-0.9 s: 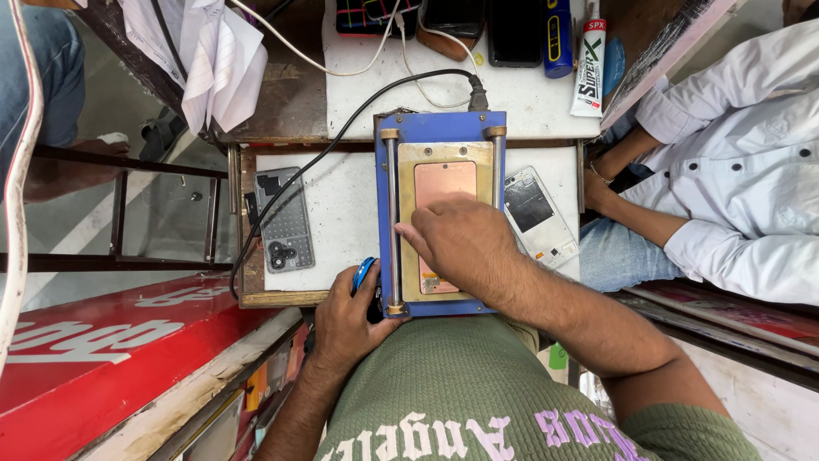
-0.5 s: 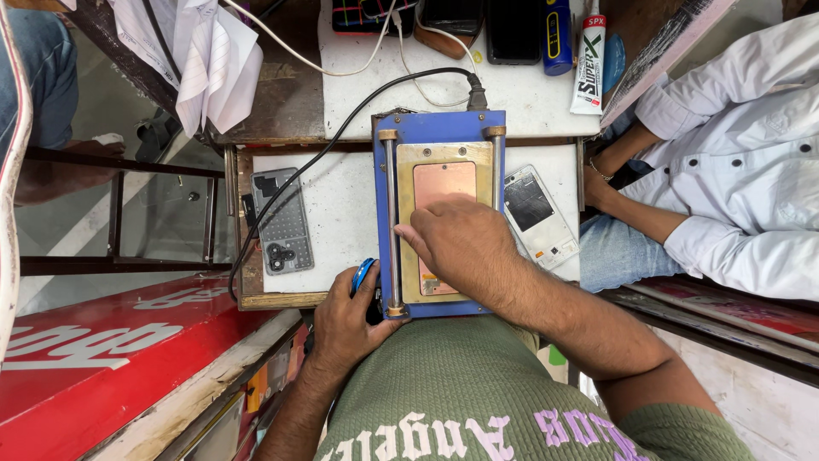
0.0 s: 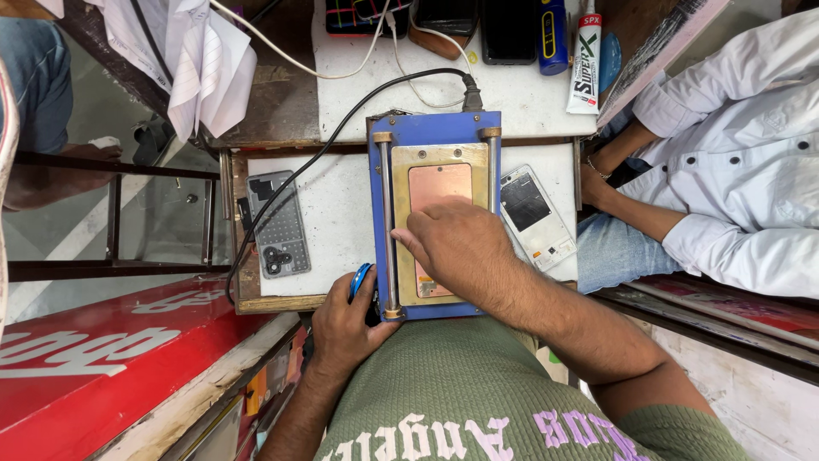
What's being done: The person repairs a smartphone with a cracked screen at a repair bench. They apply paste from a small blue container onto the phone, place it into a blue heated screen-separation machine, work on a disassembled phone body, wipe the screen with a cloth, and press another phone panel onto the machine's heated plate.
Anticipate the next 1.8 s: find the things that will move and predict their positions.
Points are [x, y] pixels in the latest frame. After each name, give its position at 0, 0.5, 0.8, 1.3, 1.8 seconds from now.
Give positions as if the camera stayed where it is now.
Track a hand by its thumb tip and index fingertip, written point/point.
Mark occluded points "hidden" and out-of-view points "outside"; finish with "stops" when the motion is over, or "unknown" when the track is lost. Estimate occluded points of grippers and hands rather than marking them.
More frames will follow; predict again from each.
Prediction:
small round blue container: [360, 280] [377, 279] [377, 216] [438, 224] [443, 222]
left hand: [404, 316]/[371, 266] [369, 307]/[395, 285] [386, 224]/[383, 180] [431, 235]/[431, 193] [420, 231]/[435, 205]
right hand: [396, 239]/[426, 237] [400, 301]/[392, 247] [452, 258]/[444, 268] [444, 223]/[447, 196] [478, 218]/[475, 216]

